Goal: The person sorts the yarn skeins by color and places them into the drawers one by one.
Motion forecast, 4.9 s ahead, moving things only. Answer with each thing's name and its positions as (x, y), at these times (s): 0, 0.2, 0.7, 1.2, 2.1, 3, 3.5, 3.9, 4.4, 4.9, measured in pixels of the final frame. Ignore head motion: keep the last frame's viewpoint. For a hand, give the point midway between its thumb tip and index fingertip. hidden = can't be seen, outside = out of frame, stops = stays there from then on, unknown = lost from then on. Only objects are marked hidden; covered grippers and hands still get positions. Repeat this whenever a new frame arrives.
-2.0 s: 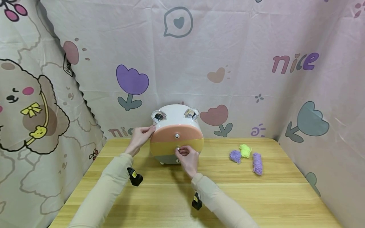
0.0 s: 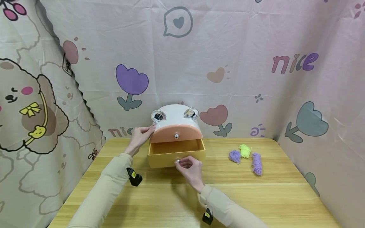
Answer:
right hand: (173, 165) (173, 167) (173, 170) (174, 172) (173, 174) (176, 173) (202, 163) (227, 159) (233, 159) (233, 159)

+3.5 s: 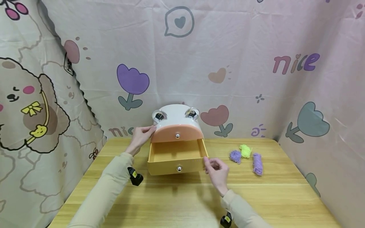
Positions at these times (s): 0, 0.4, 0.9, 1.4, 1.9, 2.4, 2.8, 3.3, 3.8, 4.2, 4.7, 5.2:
round purple yarn skein: (235, 156) (235, 156) (235, 156) (235, 156) (234, 155) (234, 154) (234, 154) (234, 154) (233, 153) (230, 151) (225, 145) (214, 139)
right hand: (202, 163) (227, 159) (233, 159) (234, 159) (233, 158) (233, 158) (234, 158) (234, 158) (234, 157) (232, 155) (227, 148) (216, 142)

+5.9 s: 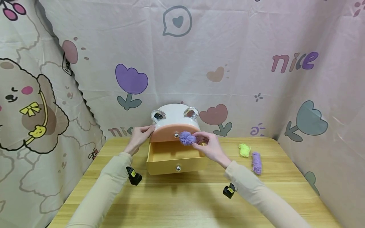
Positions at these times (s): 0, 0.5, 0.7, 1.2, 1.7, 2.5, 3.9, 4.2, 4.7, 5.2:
round purple yarn skein: (187, 138) (174, 142) (169, 143) (165, 144) (158, 158) stops
right hand: (189, 142) (175, 145) (171, 146) (166, 147) (167, 145) (177, 143) (247, 147) (254, 154) (256, 163) (255, 166)

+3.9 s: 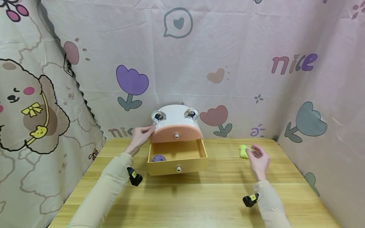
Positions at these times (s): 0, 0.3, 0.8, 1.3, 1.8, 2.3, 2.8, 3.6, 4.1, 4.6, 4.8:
long purple yarn skein: (257, 164) (257, 164) (257, 163) (257, 163) (258, 163) (259, 162) (258, 156) (242, 143) (224, 138) (206, 140) (199, 143)
right hand: (247, 148) (254, 155) (256, 164) (255, 167) (257, 168) (261, 167) (259, 161) (242, 146) (225, 143) (208, 144) (201, 147)

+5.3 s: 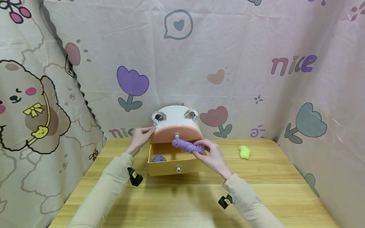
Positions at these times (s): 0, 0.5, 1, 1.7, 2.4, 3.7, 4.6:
long purple yarn skein: (188, 147) (183, 158) stops
right hand: (191, 150) (189, 148) (192, 148) (193, 160) (178, 176) (174, 174) (174, 170)

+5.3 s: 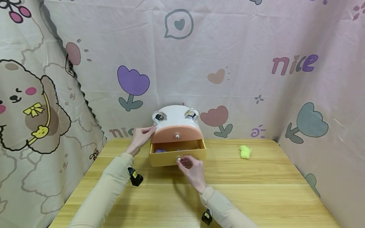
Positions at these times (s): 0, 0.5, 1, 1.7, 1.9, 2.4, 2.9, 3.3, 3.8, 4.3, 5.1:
yellow drawer: (178, 155) (178, 152) (176, 150) stops
right hand: (175, 163) (174, 159) (174, 156) (174, 153) (174, 152) (174, 152) (175, 163) (174, 164) (174, 164) (174, 164) (174, 169)

